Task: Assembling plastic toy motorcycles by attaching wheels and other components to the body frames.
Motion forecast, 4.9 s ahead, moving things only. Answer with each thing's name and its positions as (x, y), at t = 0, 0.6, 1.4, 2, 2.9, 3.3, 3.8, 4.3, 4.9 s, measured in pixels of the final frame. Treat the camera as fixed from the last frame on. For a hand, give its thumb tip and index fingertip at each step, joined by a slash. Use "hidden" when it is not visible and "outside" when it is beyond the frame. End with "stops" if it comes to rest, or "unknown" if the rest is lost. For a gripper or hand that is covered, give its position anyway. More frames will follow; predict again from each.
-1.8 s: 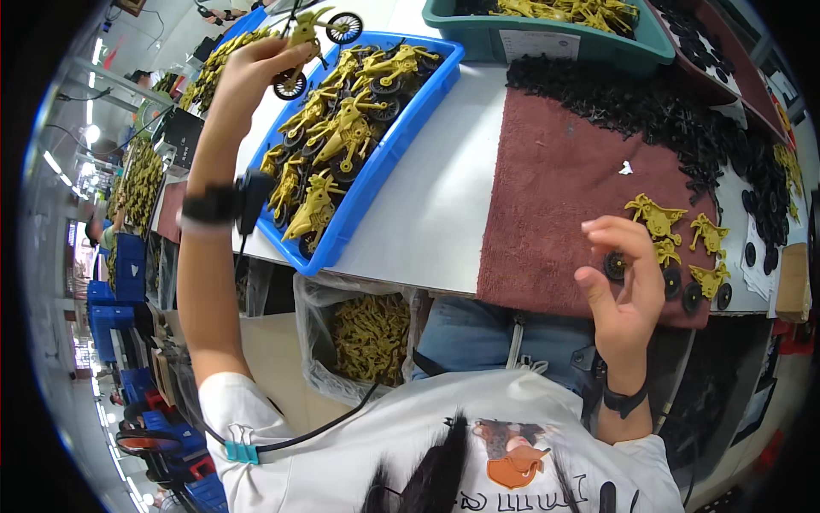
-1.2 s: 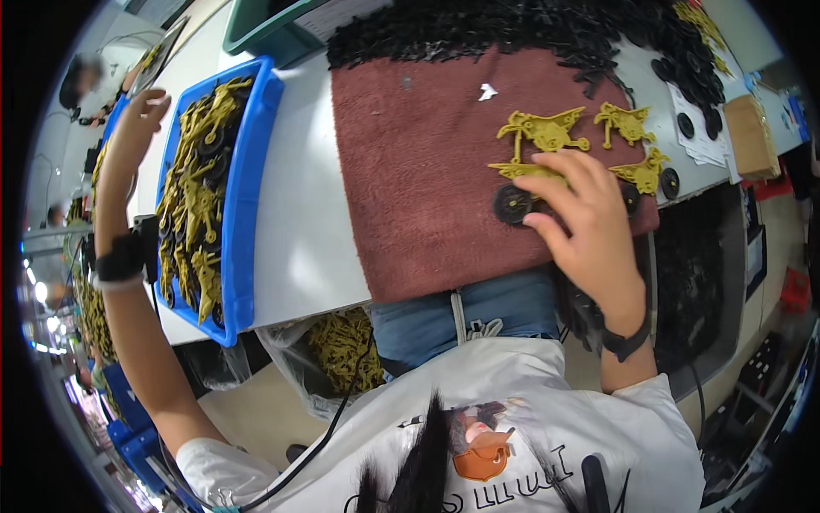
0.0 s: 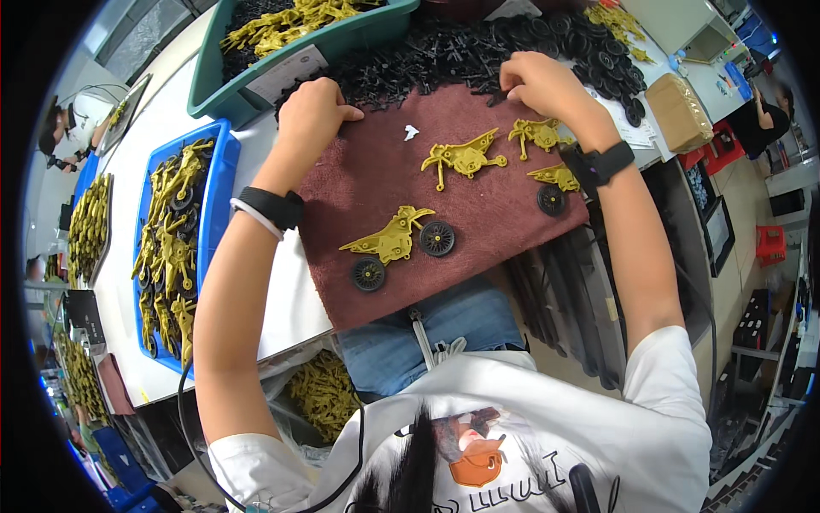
yellow motorcycle body with wheels: (391, 239) (391, 239) (391, 239) (391, 239) (370, 254) (362, 260) (367, 262) (371, 263) (363, 275)
yellow motorcycle half shell: (465, 156) (465, 156) (465, 156) (465, 156) (454, 166) (448, 171) (374, 255) (377, 253) (372, 278)
black toy handlebar: (497, 97) (460, 200) (393, 239) (394, 231) (361, 240) (369, 231) (369, 231) (372, 227) (375, 243)
small black toy kickstand: hidden (351, 101) (362, 313) hidden hidden (372, 285) (381, 286) (389, 286) hidden
left hand: (356, 115)/(335, 109) (348, 106)/(340, 102) (358, 316)/(356, 318) (389, 288)/(378, 306) (389, 281)/(375, 299) (357, 282)/(345, 273) (355, 281)/(353, 240) (364, 278)/(359, 240) (358, 296)/(337, 268)
right hand: (516, 93)/(512, 84) (468, 211)/(460, 196) (415, 246)/(414, 232) (419, 232)/(409, 216) (388, 218)/(392, 189) (437, 190)/(418, 159) (389, 267)/(383, 240) (399, 251)/(388, 235) (384, 280)/(387, 215)

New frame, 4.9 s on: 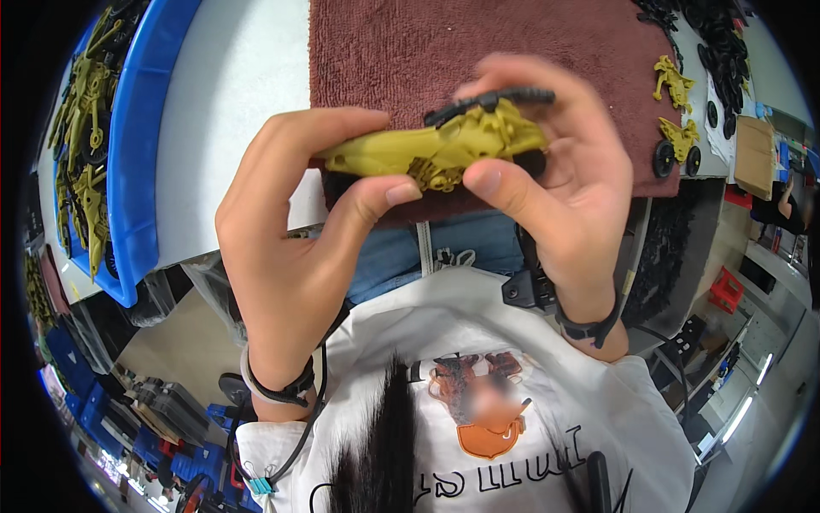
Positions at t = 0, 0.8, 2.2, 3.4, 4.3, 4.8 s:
yellow motorcycle body with wheels: (429, 151) (441, 191) hidden hidden hidden hidden
yellow motorcycle half shell: (433, 159) (440, 202) hidden hidden hidden hidden
black toy handlebar: (488, 101) (531, 189) hidden hidden hidden hidden
yellow motorcycle body with wheels: (679, 137) (679, 137) (679, 137) (679, 137) (669, 138) (627, 119)
left hand: (391, 182)/(366, 122) (426, 228)/(383, 140) unknown
right hand: (469, 175)/(512, 64) (488, 252)/(497, 132) (542, 188)/(575, 88) (624, 182)/(639, 164) (671, 155)/(680, 119) (626, 151)/(646, 110)

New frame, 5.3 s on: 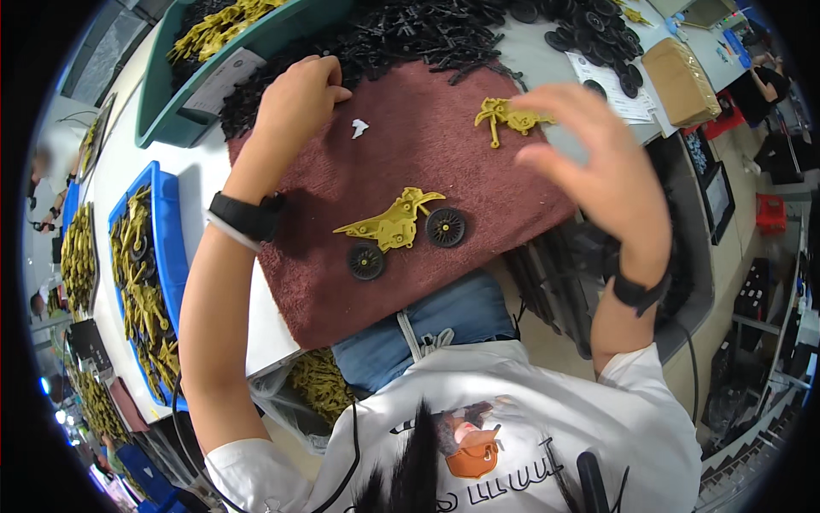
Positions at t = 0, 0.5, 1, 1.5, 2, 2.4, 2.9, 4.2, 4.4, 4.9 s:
yellow motorcycle body with wheels: (393, 222) (393, 222) (393, 222) (393, 222) (393, 222) (393, 222) (364, 249) (351, 259) stops
yellow motorcycle half shell: (512, 118) (512, 118) (512, 118) (512, 118) (512, 118) hidden hidden (416, 247) (382, 236) (381, 236)
black toy handlebar: hidden (465, 73) (447, 115) (406, 226) (419, 197) (383, 199) (376, 207) (332, 249) (332, 249) (357, 223)
small black toy kickstand: hidden hidden (321, 225) (346, 299) (373, 276) hidden hidden hidden hidden (379, 279)
left hand: (336, 92)/(328, 85) (344, 90)/(333, 80) (311, 246)/(310, 206) (353, 306)/(345, 313) (376, 285)/(363, 302) (380, 279)/(366, 298) (382, 278)/(367, 290) (365, 298)/(349, 242) (336, 284)/(333, 241) (333, 274)/(338, 234)
right hand: (524, 158)/(523, 112) (476, 74)/(466, 60) (460, 124)/(451, 113) (413, 228)/(414, 220) (426, 211)/(418, 196) (391, 211)/(384, 195) (379, 219)/(376, 209) (374, 277)/(349, 230) (383, 249)/(357, 220) (402, 231)/(388, 215)

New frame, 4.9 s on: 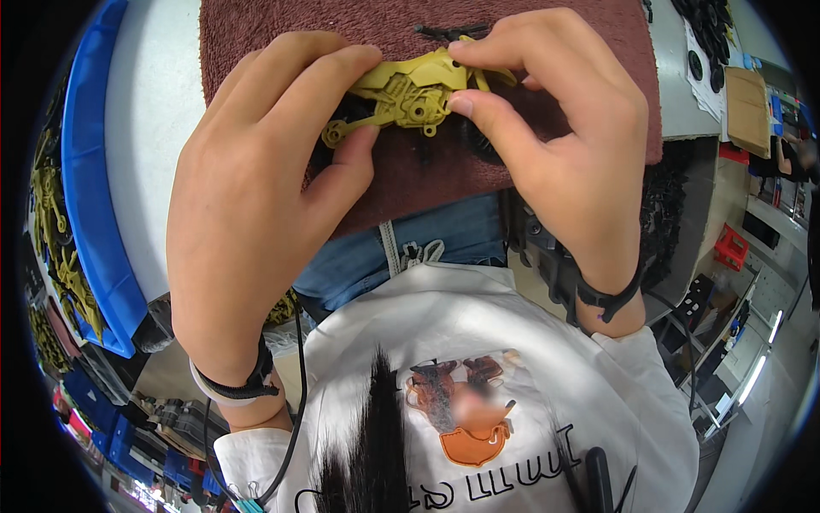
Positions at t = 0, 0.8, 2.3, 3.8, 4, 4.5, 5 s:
yellow motorcycle body with wheels: (413, 100) (396, 111) (408, 98) (408, 99) (421, 98) (412, 112) (417, 108)
yellow motorcycle half shell: (415, 90) (406, 126) (414, 96) (505, 70) (573, 39) (519, 41) (519, 41)
black toy handlebar: (452, 32) (462, 53) (442, 35) (460, 20) (460, 20) (452, 48) (422, 41)
small black toy kickstand: (423, 154) hidden hidden hidden (445, 155) stops
left hand: (330, 128)/(366, 57) (343, 161)/(320, 97) (360, 144)/(357, 69) (360, 135)/(348, 66) (372, 151)/(373, 67) (358, 155)/(360, 87) (366, 142)/(375, 80)
right hand: (479, 89)/(473, 53) (448, 137)/(507, 1) (453, 99)/(474, 40) (554, 73)/(568, 37) (596, 49)/(616, 34) (476, 40)/(461, 24) (442, 45)/(441, 28)

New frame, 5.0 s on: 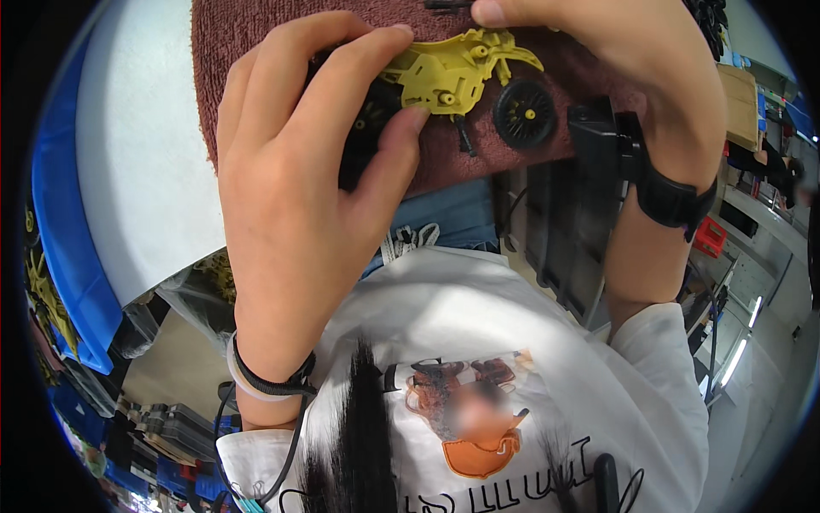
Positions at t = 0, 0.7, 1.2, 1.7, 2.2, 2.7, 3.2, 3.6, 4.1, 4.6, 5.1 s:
yellow motorcycle body with wheels: (446, 73) (441, 74) (440, 74) (440, 74) (440, 74) (440, 91) (436, 89) (442, 101) (454, 134) (468, 98) hidden
yellow motorcycle half shell: (553, 18) (553, 18) (594, 25) (573, 46) (479, 76) (445, 82) (439, 82) (447, 110) (460, 148) (475, 114) hidden
black toy handlebar: (454, 5) (469, 19) (479, 12) (479, 12) (479, 12) (453, 21) (467, 15) (508, 41) (541, 113) (555, 30) (55, 213)
small black toy kickstand: (464, 136) (464, 136) (464, 136) (464, 136) (464, 136) (470, 147) (469, 146) (472, 154) (476, 166) (482, 183) hidden
left hand: (380, 110)/(401, 39) (392, 110)/(413, 37) (367, 117)/(371, 26) (350, 99)/(379, 17) (394, 128)/outside (361, 127)/(388, 52) (368, 134)/(383, 64) (394, 134)/(351, 74) (401, 167)/(343, 87) (404, 109)/(356, 39) unknown
right hand: (475, 11)/outside (509, 13)/outside (586, 44)/outside (586, 78)/(578, 20) (536, 89)/(528, 11) (490, 87)/(475, 20) (480, 77)/(499, 31) (500, 113)/(561, 1) (504, 190)/(518, 71) (550, 123)/(526, 29) (599, 157)/(572, 9)

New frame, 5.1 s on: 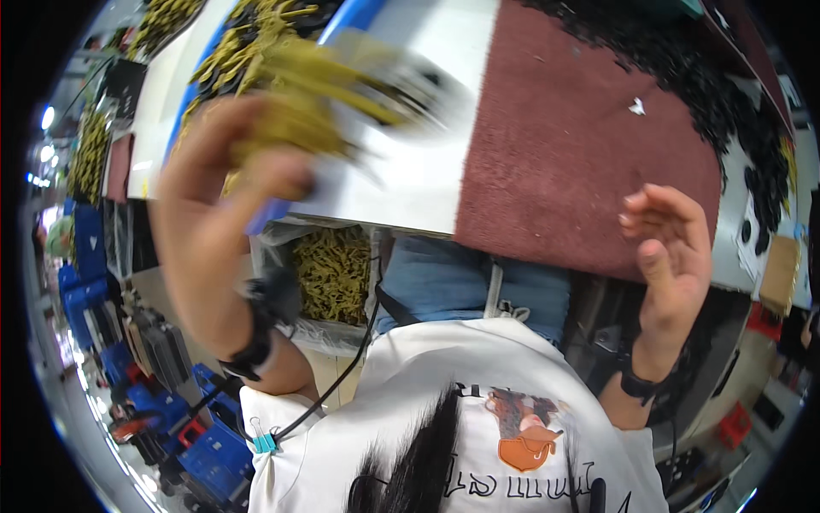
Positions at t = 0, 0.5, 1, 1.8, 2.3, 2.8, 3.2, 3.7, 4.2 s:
yellow motorcycle body with wheels: (301, 109) (219, 126) (229, 132) hidden hidden hidden hidden hidden hidden
yellow motorcycle half shell: (301, 109) (219, 126) (229, 132) hidden hidden hidden hidden hidden hidden
black toy handlebar: (384, 111) (199, 109) hidden hidden hidden hidden hidden hidden hidden
yellow motorcycle half shell: hidden hidden hidden hidden hidden (685, 148) (689, 207) (612, 186) (615, 195)
left hand: (323, 161)/(308, 107) (216, 147)/(214, 144) (227, 152)/(215, 160) outside outside (719, 199)/(661, 158) (706, 186)/(648, 180) outside outside
right hand: (640, 245)/(651, 189) (609, 229)/(616, 209) (600, 240)/(607, 223) (626, 232)/(628, 220) (632, 231)/(637, 219) (655, 220)/(700, 155) (663, 203)/(685, 193) (633, 202)/(638, 187) (634, 201)/(640, 189)

